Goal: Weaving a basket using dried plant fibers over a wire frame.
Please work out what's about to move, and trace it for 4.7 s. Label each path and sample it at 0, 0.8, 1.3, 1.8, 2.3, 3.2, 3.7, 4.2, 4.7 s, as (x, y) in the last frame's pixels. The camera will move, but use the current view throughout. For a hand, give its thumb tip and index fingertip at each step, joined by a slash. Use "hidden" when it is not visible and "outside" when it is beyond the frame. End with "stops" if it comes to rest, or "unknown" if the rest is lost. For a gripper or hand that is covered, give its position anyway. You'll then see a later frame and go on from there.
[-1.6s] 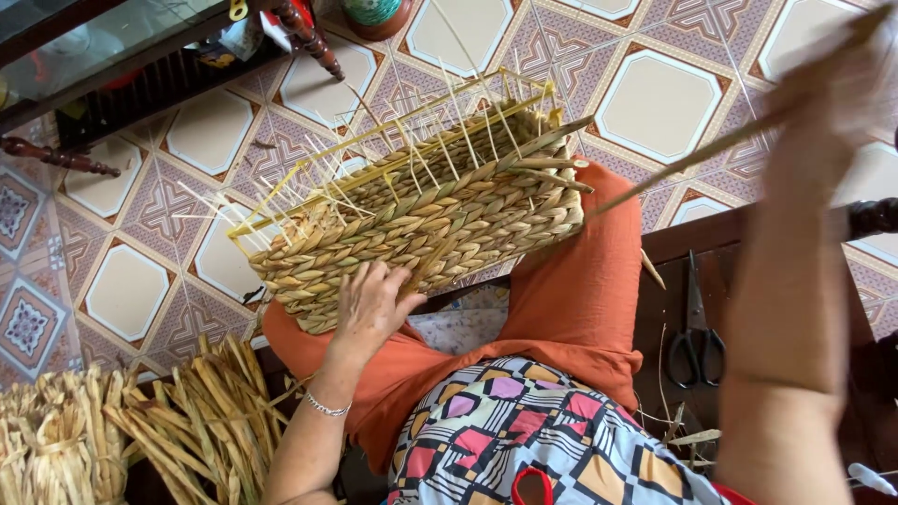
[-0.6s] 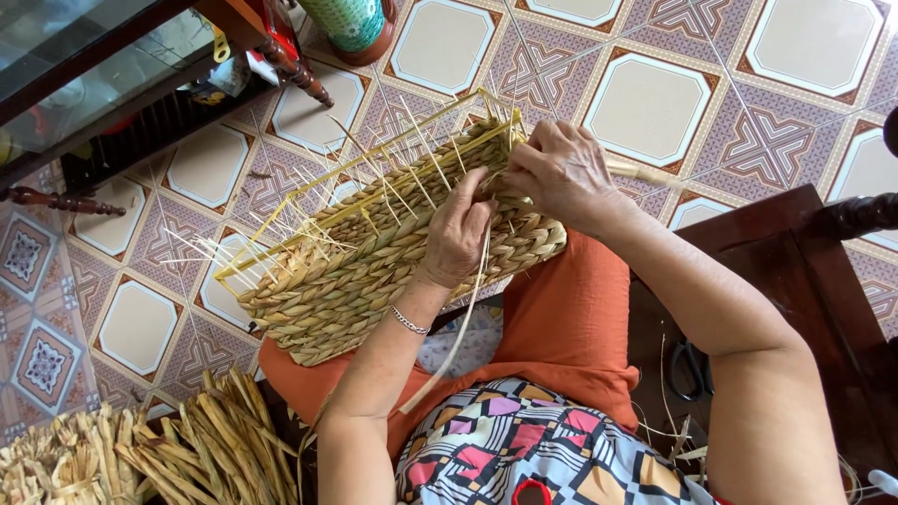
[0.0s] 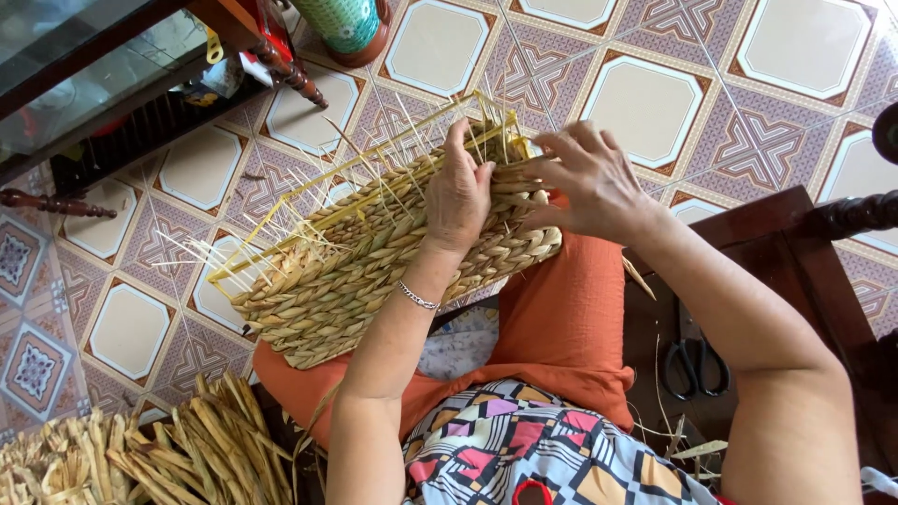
woven basket on yellow wire frame: (396, 241) (398, 244) (395, 245) (392, 243) (387, 246) (474, 200) (479, 186) (456, 212) (379, 275)
long dried fiber strand: (522, 174) (511, 182) (567, 213) (565, 207) (574, 206) stops
wide flat dried fiber strand: hidden hidden hidden hidden hidden (234, 463) (238, 451) (238, 413) (408, 305)
left hand: (487, 158)/(473, 129) (531, 199)/(511, 192) (506, 179)/(503, 179) (508, 146)/(499, 140) (391, 370)/(368, 353) outside (250, 458)/(245, 466) (249, 417)/(236, 415) (408, 322)/(398, 303)
right hand: (524, 198)/(532, 173) (525, 166)/(544, 159) (526, 155)/(540, 153) (533, 162)/(541, 161) (532, 152)/(535, 150) (598, 114)/(591, 123) (613, 127)/(605, 135) (588, 130)/(593, 128) (455, 274)/(420, 262)

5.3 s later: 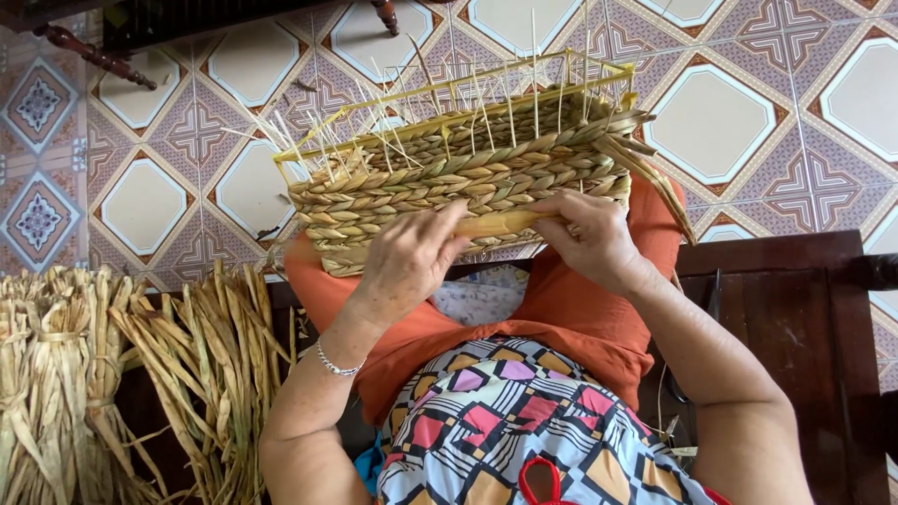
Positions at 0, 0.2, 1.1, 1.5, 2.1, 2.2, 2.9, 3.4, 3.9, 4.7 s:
woven basket on yellow wire frame: (460, 175) (460, 175) (460, 175) (460, 175) (460, 175) (460, 175) (460, 175) (453, 177) (441, 188) (427, 193)
wide flat dried fiber strand: (488, 224) (497, 214) (495, 227) (499, 227) (518, 220) (503, 224) (401, 272) (275, 365) (316, 353) (316, 353)
tan dried fiber strand: hidden hidden hidden hidden hidden hidden hidden hidden (226, 349) (335, 271)
left hand: (469, 242)/(464, 210) (475, 231)/(472, 229) (477, 222)/(482, 221) (489, 220)/(498, 210) (498, 242)/(504, 227) (490, 239)/(488, 228) (390, 282)/(384, 273) (293, 369)/(291, 374) (234, 351)/(230, 356) (313, 293)/(311, 295)
right hand: (538, 223)/(536, 210) (532, 222)/(531, 184) (506, 243)/(506, 238) (518, 230)/(514, 214) (536, 221)/(547, 180) (541, 222)/(582, 153) (492, 229)/(492, 224) (568, 151)/(555, 144) (555, 153)/(545, 143) (475, 195)/(467, 181)

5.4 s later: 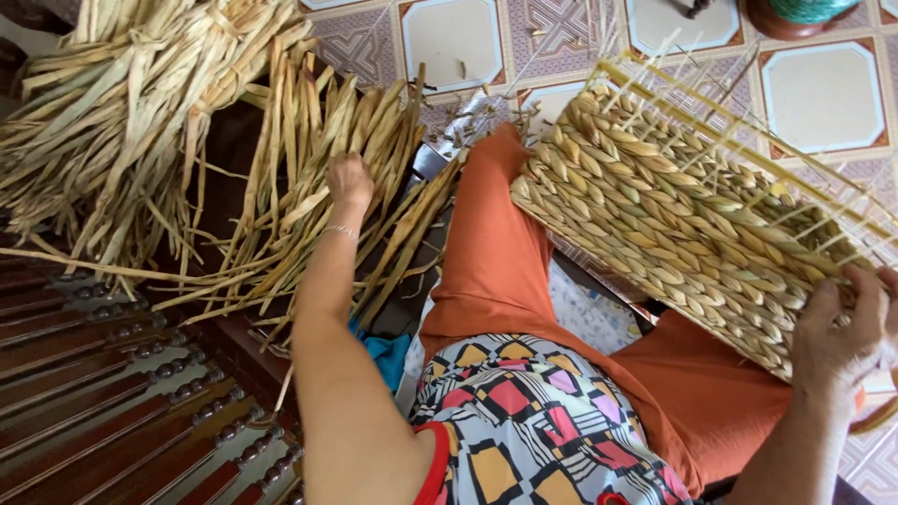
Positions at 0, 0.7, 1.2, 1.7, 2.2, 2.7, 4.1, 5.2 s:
woven basket on yellow wire frame: (695, 217) (720, 222) (738, 215) (702, 215) (721, 222) (734, 229) (703, 227) (691, 219)
long slender dried fiber strand: (354, 147) (506, 190) (803, 403) outside outside outside outside outside
left hand: (366, 165)/(360, 163) (494, 196)/(493, 204) (809, 316)/(830, 304) (845, 286)/(842, 287) (854, 297)/(866, 295) (878, 284)/outside (877, 297)/(872, 277) (891, 289)/(883, 274)
right hand: (832, 299)/(840, 285) (782, 287)/(803, 274) outside outside (869, 294)/(893, 307) (882, 360)/outside outside (881, 289)/(871, 282)

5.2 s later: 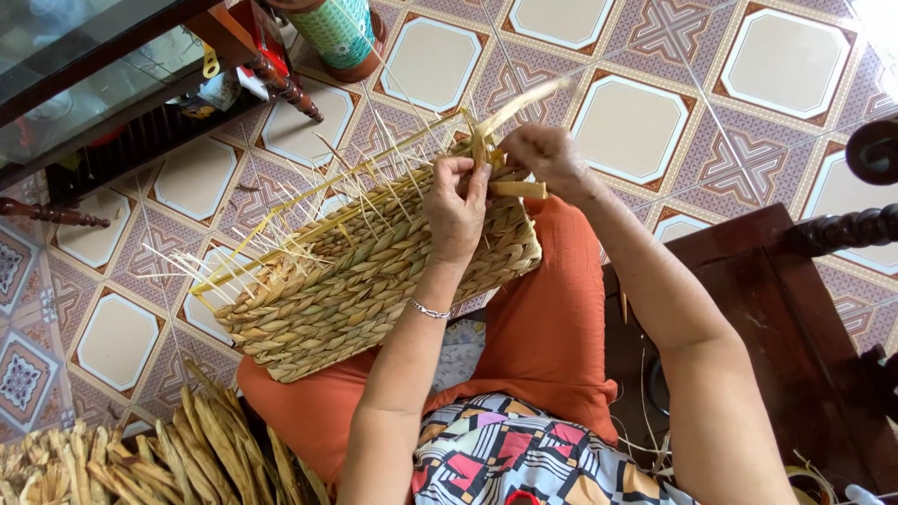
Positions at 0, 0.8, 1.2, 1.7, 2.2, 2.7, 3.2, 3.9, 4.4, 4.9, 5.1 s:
woven basket on yellow wire frame: (376, 260) (372, 259) (373, 256) (372, 256) (370, 255) (395, 238) (401, 229) (422, 246) (406, 253) (402, 249) (394, 257)
long slender dried fiber strand: (512, 109) (428, 41) (389, 134) (443, 149) (560, 152) (516, 113) (454, 244) (465, 371) (428, 302) (441, 316) (422, 331)
left hand: (485, 166)/(473, 165) (491, 174)/(492, 180) (496, 171)/(496, 169) (499, 167)/(495, 178) (501, 157)/(494, 182) (433, 128)/(428, 157) (260, 259)/(264, 257) (308, 302)/(310, 319) (314, 289)/(321, 304) (317, 302)/(322, 298) (304, 308)/(275, 304)
right hand: (511, 149)/(504, 152) (509, 149)/(511, 137) (524, 150)/(512, 141) (528, 145)/(526, 130) (593, 141)/(582, 138) (541, 137)/(546, 127) (515, 205)/(555, 149) (519, 276)/(523, 254) (371, 354)/(376, 337) (402, 257)/(414, 253) (405, 258)/(422, 253)

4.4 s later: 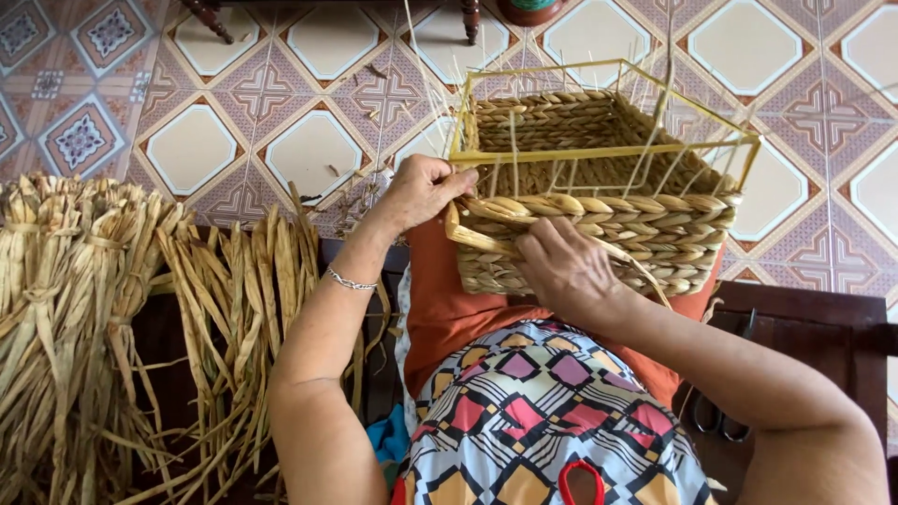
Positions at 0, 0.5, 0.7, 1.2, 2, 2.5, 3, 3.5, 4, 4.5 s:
long slender dried fiber strand: (589, 245) (586, 265) (589, 266) (579, 282) (573, 296) (561, 229) (586, 201) (686, 224) (703, 294) (733, 278)
left hand: (474, 179)/(464, 197) (478, 191)/(473, 191) (481, 188)/(460, 169) (502, 227)/(509, 202) (493, 198)/(488, 205) (513, 198)/(523, 190) (532, 229)/(527, 204) (504, 205)/(502, 217) (526, 192)/(535, 178) (549, 242)/(547, 219)
right hand: (517, 263)/(528, 251) (600, 190)/(605, 194) (597, 193)/(608, 198) (574, 218)/(593, 214) (552, 216)/(578, 215) (585, 246)/(584, 229) (606, 201)/(620, 199) (561, 200)/(590, 194) (570, 263)/(586, 231) (590, 202)/(603, 198)

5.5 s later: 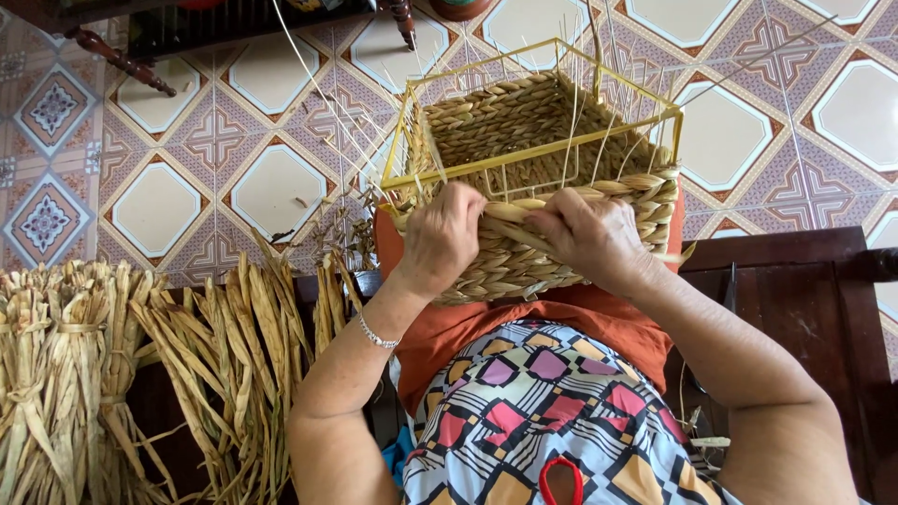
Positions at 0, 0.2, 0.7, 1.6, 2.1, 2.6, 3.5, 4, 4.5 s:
long slender dried fiber strand: (526, 231) (530, 231) (535, 220) (630, 209) (548, 203) (548, 219) (590, 220) (622, 245) (625, 246)
left hand: (482, 197)/(474, 206) (488, 188)/(487, 173) (495, 201)/(507, 193) (512, 232)/(498, 177) (511, 214)/(507, 201) (498, 205)/(496, 202) (407, 105)/(412, 93) (491, 222)/(510, 210) (502, 225)/(526, 215)
right hand: (528, 216)/(559, 218) (551, 215)/(566, 213) (552, 242)/(565, 228) (512, 193)/(526, 191) (535, 206)/(559, 198) (541, 226)/(578, 233) (687, 205)/(655, 207) (541, 249)/(523, 210) (544, 261)/(524, 220)

